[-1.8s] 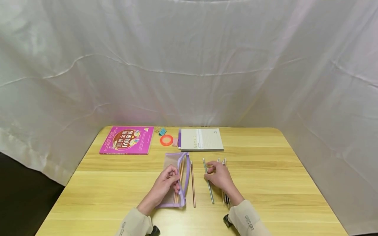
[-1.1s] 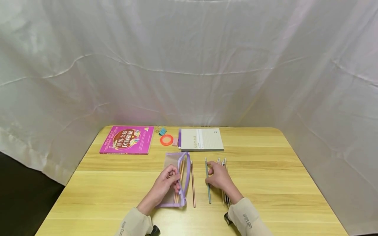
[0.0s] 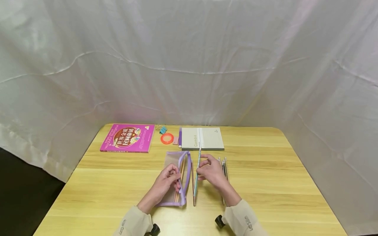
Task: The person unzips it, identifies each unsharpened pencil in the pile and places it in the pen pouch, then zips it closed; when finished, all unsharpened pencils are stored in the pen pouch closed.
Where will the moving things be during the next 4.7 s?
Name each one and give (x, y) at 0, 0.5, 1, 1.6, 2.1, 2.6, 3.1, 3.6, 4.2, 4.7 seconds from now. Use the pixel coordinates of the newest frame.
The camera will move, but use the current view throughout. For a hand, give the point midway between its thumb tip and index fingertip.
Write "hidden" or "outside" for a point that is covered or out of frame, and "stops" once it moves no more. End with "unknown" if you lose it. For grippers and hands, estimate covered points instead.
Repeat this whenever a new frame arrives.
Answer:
teal unsharpened pencil: (197, 172) (194, 168) (190, 172) (187, 175) (187, 175) (185, 177) (184, 178) hidden hidden hidden
right hand: (199, 163) (197, 161) (191, 170) (188, 173) (188, 173) (188, 174) (188, 175) (191, 169) (195, 171) (193, 173)

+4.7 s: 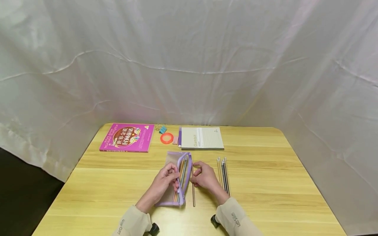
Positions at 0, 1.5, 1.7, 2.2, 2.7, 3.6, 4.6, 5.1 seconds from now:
red unsharpened pencil: (193, 184) (196, 184) (197, 184) (198, 178) (196, 171) (191, 168) (187, 173) (186, 173)
right hand: (193, 173) (196, 173) (197, 173) (200, 165) (200, 157) (198, 156) (190, 167) (188, 169)

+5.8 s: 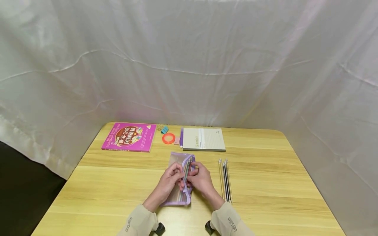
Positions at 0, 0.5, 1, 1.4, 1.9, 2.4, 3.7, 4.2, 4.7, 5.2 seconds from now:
purple mesh pen pouch: (180, 179) (180, 179) (180, 178) (180, 178) (180, 178) (181, 177) (186, 170) stops
left hand: (185, 173) (184, 173) (182, 172) (181, 171) (183, 174) (180, 178) (172, 182) (171, 180) (170, 178) (171, 177)
right hand: (190, 171) (193, 170) (196, 169) (195, 170) (196, 165) (194, 161) (199, 158) (201, 156) (193, 161) (173, 183)

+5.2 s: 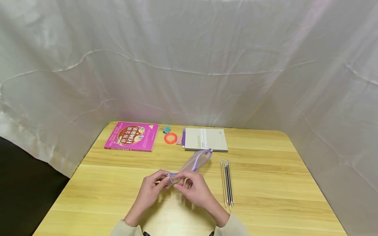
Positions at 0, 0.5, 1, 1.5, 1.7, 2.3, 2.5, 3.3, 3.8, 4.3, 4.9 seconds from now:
purple mesh pen pouch: (189, 170) (190, 169) (189, 169) (187, 169) (181, 171) (182, 171) (182, 172) (182, 172) (187, 173) (186, 171) (186, 166)
left hand: (172, 177) (173, 177) (172, 178) (167, 176) (158, 175) (158, 174) (158, 174) (157, 170) (161, 169) (163, 172) (165, 169)
right hand: (175, 183) (178, 177) (182, 175) (198, 167) (218, 158) (219, 158) (218, 158) (217, 167) (218, 176) (216, 179) (213, 175)

